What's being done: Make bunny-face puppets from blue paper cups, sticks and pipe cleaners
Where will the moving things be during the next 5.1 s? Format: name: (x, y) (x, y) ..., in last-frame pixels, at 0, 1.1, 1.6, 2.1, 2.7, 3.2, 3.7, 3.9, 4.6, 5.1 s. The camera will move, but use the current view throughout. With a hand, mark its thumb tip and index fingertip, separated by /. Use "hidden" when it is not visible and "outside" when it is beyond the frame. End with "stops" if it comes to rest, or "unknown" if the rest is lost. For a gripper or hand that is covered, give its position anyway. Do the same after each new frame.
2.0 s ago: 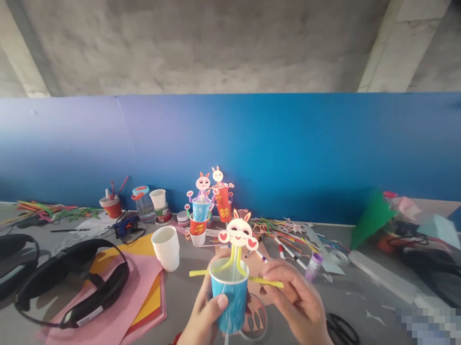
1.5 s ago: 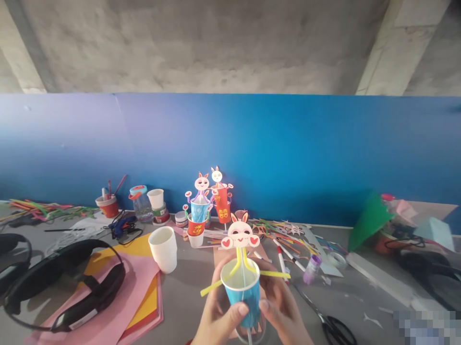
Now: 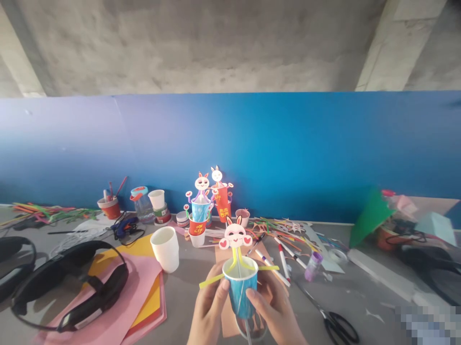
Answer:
blue cup bunny puppet with yellow arms: (241, 284) (210, 275) (204, 278) (207, 283) (211, 283) (212, 285) (208, 281) stops
thin tape roll: (252, 323) (251, 307) (272, 291) (272, 293) stops
white paper scrap with cutouts: (324, 252) (324, 252) (324, 252) (324, 252) (324, 252) (324, 252) (322, 247) (322, 247) (325, 243) (326, 241)
left hand: (230, 282)/(233, 267) (210, 272)/(207, 271) (202, 277)/(194, 275) (204, 280)/(195, 280) (207, 279)/(203, 279) (205, 287)/(202, 276) (204, 286)/(201, 272) (202, 285)/(199, 275) stops
right hand: (249, 288)/(245, 266) (259, 325)/(256, 330) (277, 306)/(273, 313) (278, 313)/(269, 310) (283, 310)/(274, 308) (336, 267)/(332, 261) (334, 264)/(328, 266) (332, 264)/(328, 267) (336, 250)/(335, 252) (339, 249)/(337, 250)

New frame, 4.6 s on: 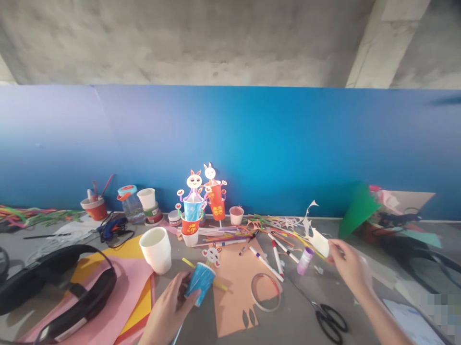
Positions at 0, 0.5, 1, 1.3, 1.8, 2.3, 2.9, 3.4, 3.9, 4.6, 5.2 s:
blue cup bunny puppet with yellow arms: (201, 283) (199, 282) (200, 281) (199, 280) (200, 284) (200, 284) (200, 284) (203, 283) (187, 275) (181, 278) (181, 278)
white paper scrap with cutouts: (317, 240) (318, 237) (311, 232) (316, 215) (251, 273) (256, 280) (248, 276) (237, 285) hidden hidden (232, 302)
blue and red cup bunny puppet with purple arms: (192, 212) (192, 212) (192, 212) (192, 212) (192, 212) (192, 212) (192, 212) (192, 212) (192, 212) (190, 213) (211, 182)
left hand: (195, 290)/(192, 278) (196, 288)/(191, 276) (193, 288)/(190, 276) (194, 287)/(189, 272) (186, 260)/(186, 258) (164, 254)/(141, 239) (161, 252)/(136, 238) (194, 295)/(203, 268) (186, 283)/(185, 262) (223, 303)/(230, 299) (223, 305)/(232, 296)
right hand: (327, 245)/(326, 246) (330, 244)/(328, 245) (330, 241)/(328, 243) (340, 241)/(334, 236) (281, 300)/(272, 294) (282, 301)/(274, 295) (278, 304)/(268, 298) (257, 319)/(246, 322) unknown

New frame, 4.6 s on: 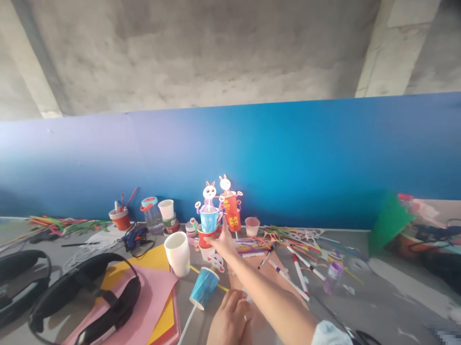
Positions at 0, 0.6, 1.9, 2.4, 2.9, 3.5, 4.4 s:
blue and red cup bunny puppet with purple arms: (209, 222) (231, 191) (269, 237) (249, 240) (249, 244) (245, 248) (249, 249)
left hand: (246, 317)/(253, 314) (246, 320)/(255, 311) (270, 249)/(262, 226) (248, 240)/(245, 235) (246, 244)/(245, 236) (245, 252)/(220, 229) (241, 250)/(230, 235)
right hand: (206, 238)/(219, 215) (228, 210)/(238, 189) (259, 258)/(257, 249) (255, 266)/(258, 234) unknown

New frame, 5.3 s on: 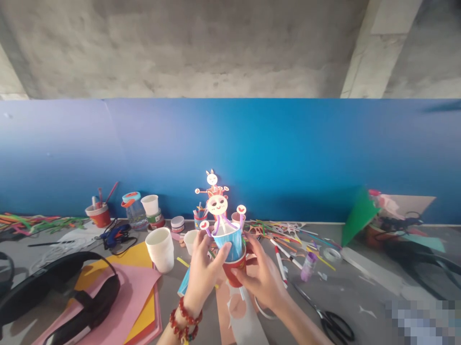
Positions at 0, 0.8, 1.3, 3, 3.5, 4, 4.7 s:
blue and red cup bunny puppet with purple arms: (230, 245) (234, 239) (223, 230) (215, 227) (213, 223) (217, 219) (231, 223)
black scissors: (326, 319) (326, 319) (326, 319) (323, 311) (315, 320) (305, 333) (275, 310)
left hand: (228, 241)/(227, 233) (237, 260)/(231, 238) (227, 253)/(227, 243) (217, 253)/(215, 238) (214, 248)/(216, 234) (215, 242)/(221, 235) (221, 247)/(239, 248)
right hand: (237, 269)/(244, 233) (238, 262)/(249, 229) (247, 266)/(241, 271) (317, 305)/(315, 303) unknown

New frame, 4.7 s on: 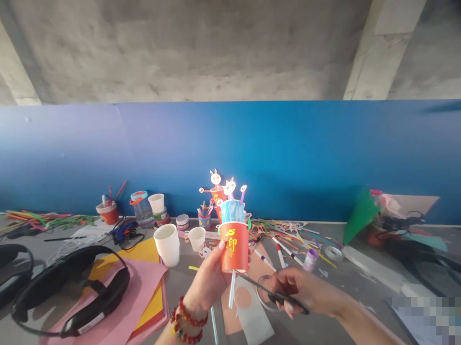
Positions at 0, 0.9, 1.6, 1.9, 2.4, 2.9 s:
black scissors: (274, 295) (270, 291) (269, 291) (269, 290) (268, 291) (266, 288)
right hand: (279, 312)/(279, 306) (272, 307)/(275, 301) (272, 311)/(277, 299) (272, 312)/(280, 295) (268, 308)/(275, 300) (265, 307)/(279, 297)

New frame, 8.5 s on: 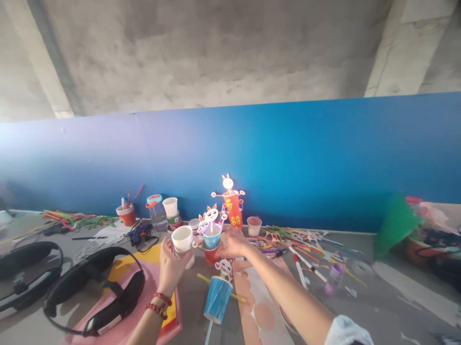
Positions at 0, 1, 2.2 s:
stack of white paper cups: (183, 245) (180, 259) (185, 259)
left hand: (191, 247)/(171, 238) (190, 266)/(178, 257) (216, 313)/(205, 292)
right hand: (215, 259)/(214, 233) (208, 249)/(212, 237) outside/(309, 322)

